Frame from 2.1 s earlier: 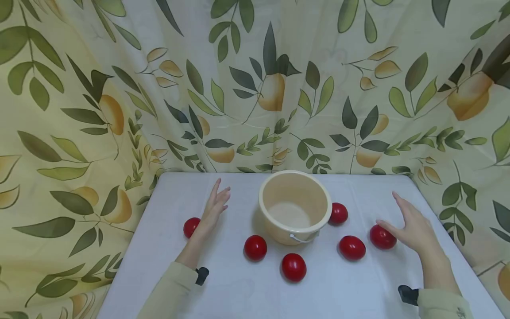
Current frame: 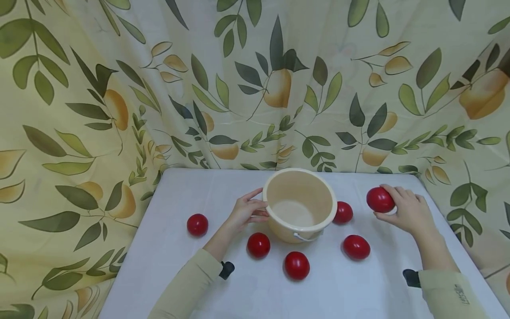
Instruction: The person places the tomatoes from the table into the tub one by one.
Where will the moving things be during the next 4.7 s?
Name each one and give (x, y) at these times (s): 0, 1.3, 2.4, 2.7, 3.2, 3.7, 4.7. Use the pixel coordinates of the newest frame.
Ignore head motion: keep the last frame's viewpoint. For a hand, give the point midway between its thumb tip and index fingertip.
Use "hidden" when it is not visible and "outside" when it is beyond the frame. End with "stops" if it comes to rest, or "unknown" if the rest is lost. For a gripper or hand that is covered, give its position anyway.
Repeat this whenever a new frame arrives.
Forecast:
red tomato: (380, 199) (285, 193) (285, 203) (286, 204) (285, 204) (292, 203) (292, 203)
right hand: (387, 202) (293, 195) (294, 198) (295, 200) (295, 195) (299, 188) (365, 225)

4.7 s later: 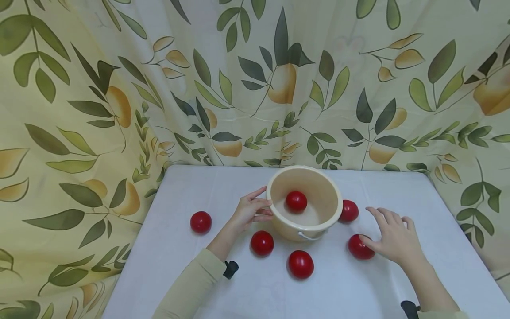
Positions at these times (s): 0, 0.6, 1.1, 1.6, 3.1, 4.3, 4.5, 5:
red tomato: (361, 246) (361, 246) (360, 246) (360, 241) (286, 197) (283, 209) stops
right hand: (372, 224) (374, 249) (368, 249) (368, 243) (295, 198) (292, 210) (292, 209) (288, 189)

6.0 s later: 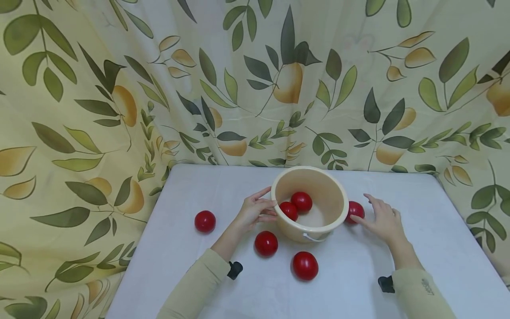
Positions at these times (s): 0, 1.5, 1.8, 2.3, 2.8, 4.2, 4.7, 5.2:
red tomato: (355, 212) (356, 204) (361, 180) (332, 175) (306, 200) (309, 219) stops
right hand: (366, 204) (362, 204) (370, 183) (340, 176) (316, 200) (318, 216) (321, 193) (354, 202)

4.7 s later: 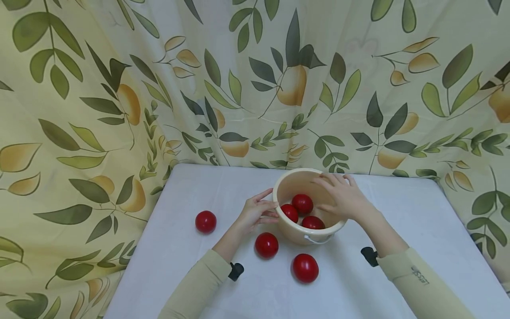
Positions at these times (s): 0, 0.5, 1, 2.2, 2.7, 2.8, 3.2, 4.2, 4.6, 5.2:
red tomato: (305, 268) (305, 268) (305, 268) (305, 268) (304, 267) (304, 268) (309, 266) (361, 227) (336, 200) (304, 207)
right hand: (323, 195) (356, 205) (347, 239) (313, 267) (310, 268) (311, 268) (316, 267) (369, 231) (345, 203) (311, 209)

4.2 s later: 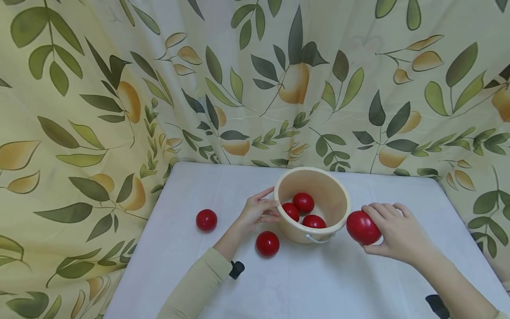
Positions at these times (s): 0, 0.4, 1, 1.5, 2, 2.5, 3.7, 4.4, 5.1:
red tomato: (363, 227) (338, 200) (305, 206) (301, 217) (303, 219) stops
left hand: (286, 194) (286, 194) (285, 194) (286, 195) (286, 194) (286, 195) (286, 195) (244, 197) (219, 217)
right hand: (371, 231) (347, 203) (313, 208) (307, 220) (308, 222) (326, 182) (356, 202) stops

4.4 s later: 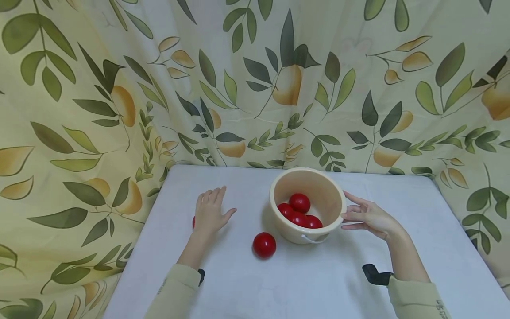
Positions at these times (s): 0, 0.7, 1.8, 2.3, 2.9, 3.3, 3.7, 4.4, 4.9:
red tomato: (194, 222) (194, 222) (208, 219) (227, 192) (277, 172) (310, 187) (319, 201) (316, 204) (316, 204)
left hand: (240, 199) (215, 219) (217, 219) (236, 192) (286, 172) (318, 188) (327, 200) (325, 204) (331, 196)

